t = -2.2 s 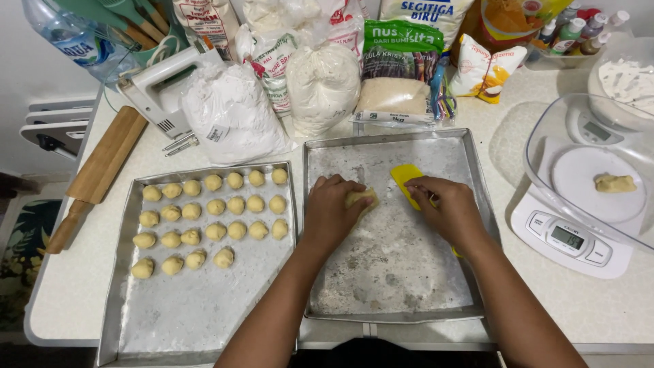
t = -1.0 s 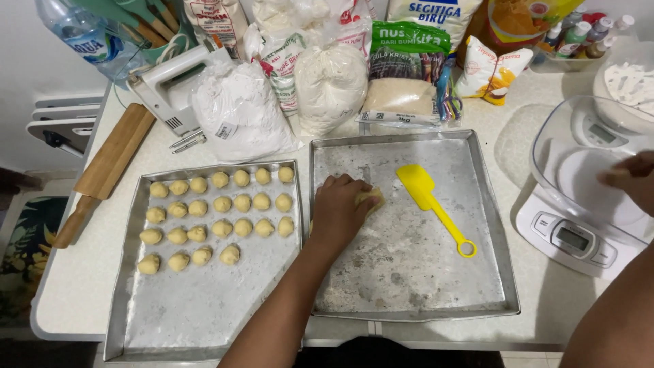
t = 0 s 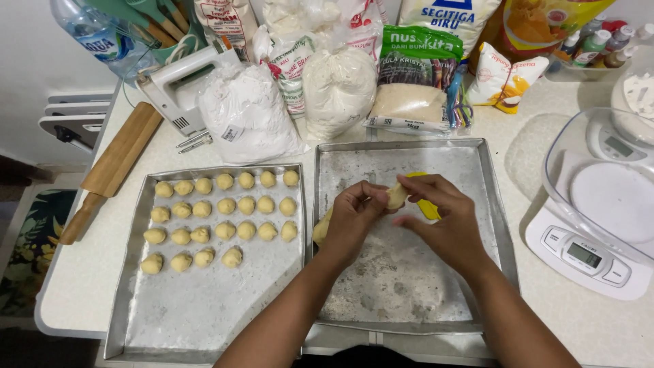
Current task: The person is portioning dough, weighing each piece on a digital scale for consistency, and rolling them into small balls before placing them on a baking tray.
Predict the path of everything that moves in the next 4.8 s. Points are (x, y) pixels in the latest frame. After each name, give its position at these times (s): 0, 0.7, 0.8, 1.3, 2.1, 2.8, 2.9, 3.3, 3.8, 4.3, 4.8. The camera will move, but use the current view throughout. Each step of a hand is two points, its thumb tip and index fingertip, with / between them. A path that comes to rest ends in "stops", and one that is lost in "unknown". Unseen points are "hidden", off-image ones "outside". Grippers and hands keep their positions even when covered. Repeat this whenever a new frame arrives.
left hand: (390, 193)/(389, 201) (402, 200)/(393, 186) (399, 198)/(391, 185) (398, 203)/(397, 189) (398, 200)/(394, 189) (395, 206)/(391, 197) (400, 211)/(394, 192) (397, 206)/(393, 195) (400, 210)/(389, 190) (394, 204)/(382, 203) (391, 199)/(389, 198)
right hand: (397, 207)/(400, 178) (405, 204)/(393, 184) (402, 202)/(402, 180) (414, 189)/(408, 182) (411, 198)/(402, 181) (404, 203)/(399, 191) (408, 201)/(401, 191) (403, 205)/(408, 188) (397, 209)/(392, 198) (401, 207)/(413, 193) (407, 197)/(407, 188)

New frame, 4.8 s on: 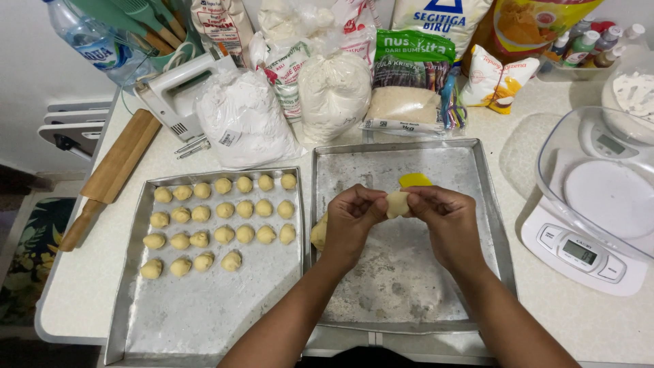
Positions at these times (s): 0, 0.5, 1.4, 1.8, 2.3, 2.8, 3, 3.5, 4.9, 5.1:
yellow spatula: (416, 182) (416, 182) (416, 182) (416, 182) (416, 182) (416, 182) (416, 182) (416, 182) (395, 215) (379, 211)
small dough piece: (398, 203) (399, 201) (402, 207) (392, 199) (292, 193) (249, 263) stops
large dough lump: (321, 231) (321, 231) (321, 231) (321, 231) (321, 231) (321, 231) (321, 231) (321, 231) (346, 220) (346, 221)
left hand: (388, 199)/(386, 198) (394, 204)/(387, 178) (399, 209)/(397, 196) (393, 203)/(387, 195) (299, 203)/(287, 192) (247, 272)/(248, 262) (251, 272)/(251, 262) (237, 276)/(241, 269) (371, 214)/(372, 207) (372, 215)/(373, 212)
right hand: (404, 197)/(404, 188) (396, 208)/(396, 186) (411, 199)/(410, 194) (405, 199)/(393, 191) (411, 189)/(419, 161) (408, 192)/(413, 168) (409, 192)/(415, 169) (411, 195)/(411, 175) (400, 192)/(403, 187) (391, 203)/(391, 201)

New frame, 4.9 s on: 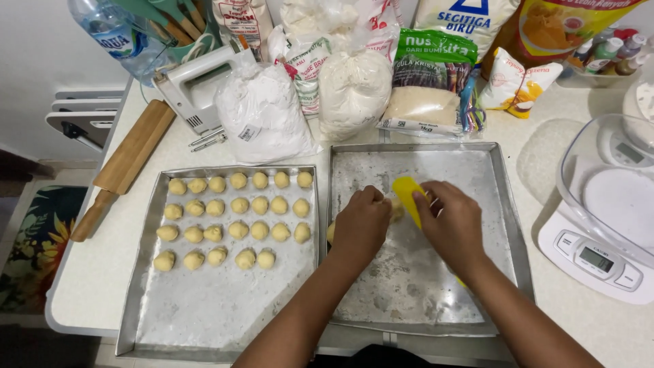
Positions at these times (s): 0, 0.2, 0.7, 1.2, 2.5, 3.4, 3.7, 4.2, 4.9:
yellow spatula: (423, 217) (406, 214) (385, 199) (379, 191) (457, 226) stops
small dough piece: hidden hidden hidden hidden (399, 193) (443, 159) (418, 192) (413, 200) (639, 205)
large dough lump: (362, 220) (361, 220) (353, 216) hidden (370, 235) stops
left hand: (385, 214)/(386, 207) (385, 215)/(386, 212) (384, 215)/(383, 215) (379, 216)/(379, 219) (381, 180)/(374, 157) (378, 194)/(381, 165) (411, 189)/(413, 175) (419, 207)/(401, 179) (388, 211)/(389, 199)
right hand: (417, 194)/(420, 188) (407, 204)/(406, 202) (389, 203)/(386, 200) (383, 185)/(383, 194) (407, 197)/(399, 184) (433, 175)/(428, 149) (404, 206)/(404, 178) (418, 195)/(412, 183) (639, 198)/outside

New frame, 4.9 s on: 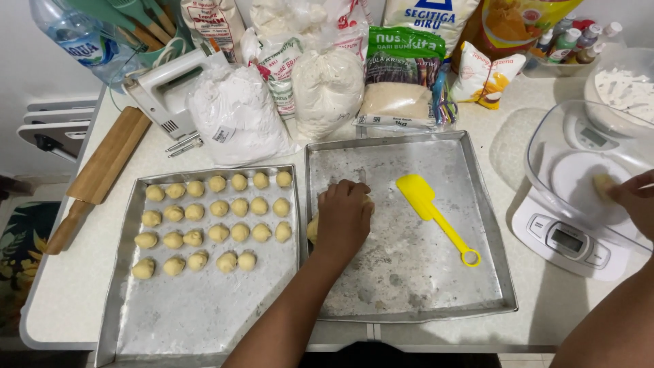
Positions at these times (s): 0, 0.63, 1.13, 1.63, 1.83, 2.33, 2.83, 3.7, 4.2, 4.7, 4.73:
yellow spatula: (434, 214) (434, 214) (434, 214) (434, 214) (434, 214) (434, 214) (432, 217) (404, 205) (417, 214) stops
small dough piece: (605, 186) (608, 187) (608, 187) (605, 186) (609, 175) (396, 217) (400, 215) (413, 202) (421, 193) (596, 177) (606, 176)
left hand: (368, 204)/(369, 192) (370, 203)/(366, 190) (370, 203)/(366, 191) (371, 205)/(368, 195) (370, 202)/(368, 188) (391, 216)/(391, 202) (398, 223)/(395, 214) (396, 219)/(391, 214) (404, 214)/(398, 190) (384, 207)/(387, 196) (383, 207)/(386, 197)
right hand: (606, 179)/(626, 185) (409, 190)/(410, 188) (419, 181)/(419, 178) (596, 192)/(618, 180) (595, 177)/(616, 168) (419, 208)/(420, 186) (419, 205)/(421, 186) (400, 196)/(402, 197) (433, 194)/(431, 175) unknown

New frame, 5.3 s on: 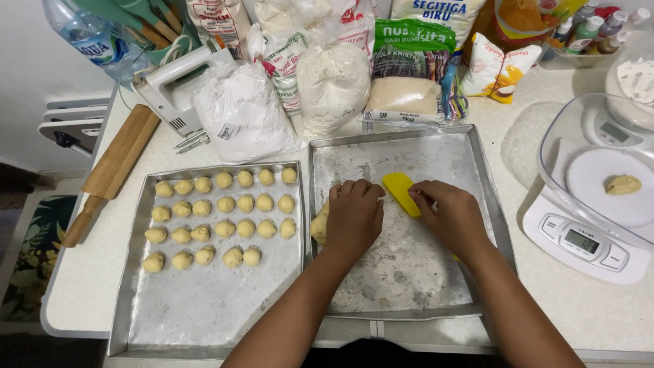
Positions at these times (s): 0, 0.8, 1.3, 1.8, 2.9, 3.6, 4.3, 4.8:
yellow spatula: (419, 210) (419, 210) (419, 210) (431, 206) (453, 192) stops
small dough piece: (622, 185) (622, 185) (622, 185) (622, 185) (622, 185) (626, 165) (394, 193) (389, 194)
left hand: (378, 202)/(380, 195) (379, 202)/(381, 197) (378, 203)/(380, 197) (379, 202)/(381, 197) (382, 201)/(384, 194) (386, 198)/(389, 186) (395, 193)/(391, 177) (394, 196)/(398, 177)
right hand: (415, 196)/(409, 190) (451, 200)/(429, 201) (448, 192)/(433, 173) (416, 205)/(418, 177) unknown

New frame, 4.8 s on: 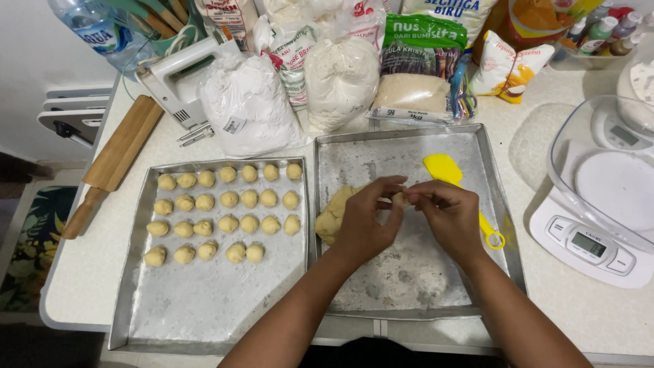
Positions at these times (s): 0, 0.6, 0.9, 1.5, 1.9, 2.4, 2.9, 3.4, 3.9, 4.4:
yellow spatula: (460, 192) (460, 193) (456, 193) (426, 205) (409, 204) (415, 210) (425, 214) stops
small dough piece: (401, 198) (410, 204) (402, 202) hidden hidden hidden (537, 163) (582, 179) (637, 198) (637, 198)
left hand: (403, 199)/(408, 180) (402, 204)/(399, 205) (396, 207)/(397, 196) (394, 211)/(397, 208) (392, 210)/(396, 208) (399, 199)/(398, 193) (435, 230)/(428, 191) (387, 198)/(388, 182) (376, 202)/(379, 190) (376, 200)/(378, 190)
right hand: (409, 195)/(404, 191) (440, 177)/(444, 167) (444, 189)/(455, 171) (419, 194)/(421, 187) (413, 201)/(409, 200) (413, 191)/(418, 172) (553, 169)/(560, 161) (596, 167)/(582, 166) (419, 200)/(416, 195) (419, 202)/(416, 198)

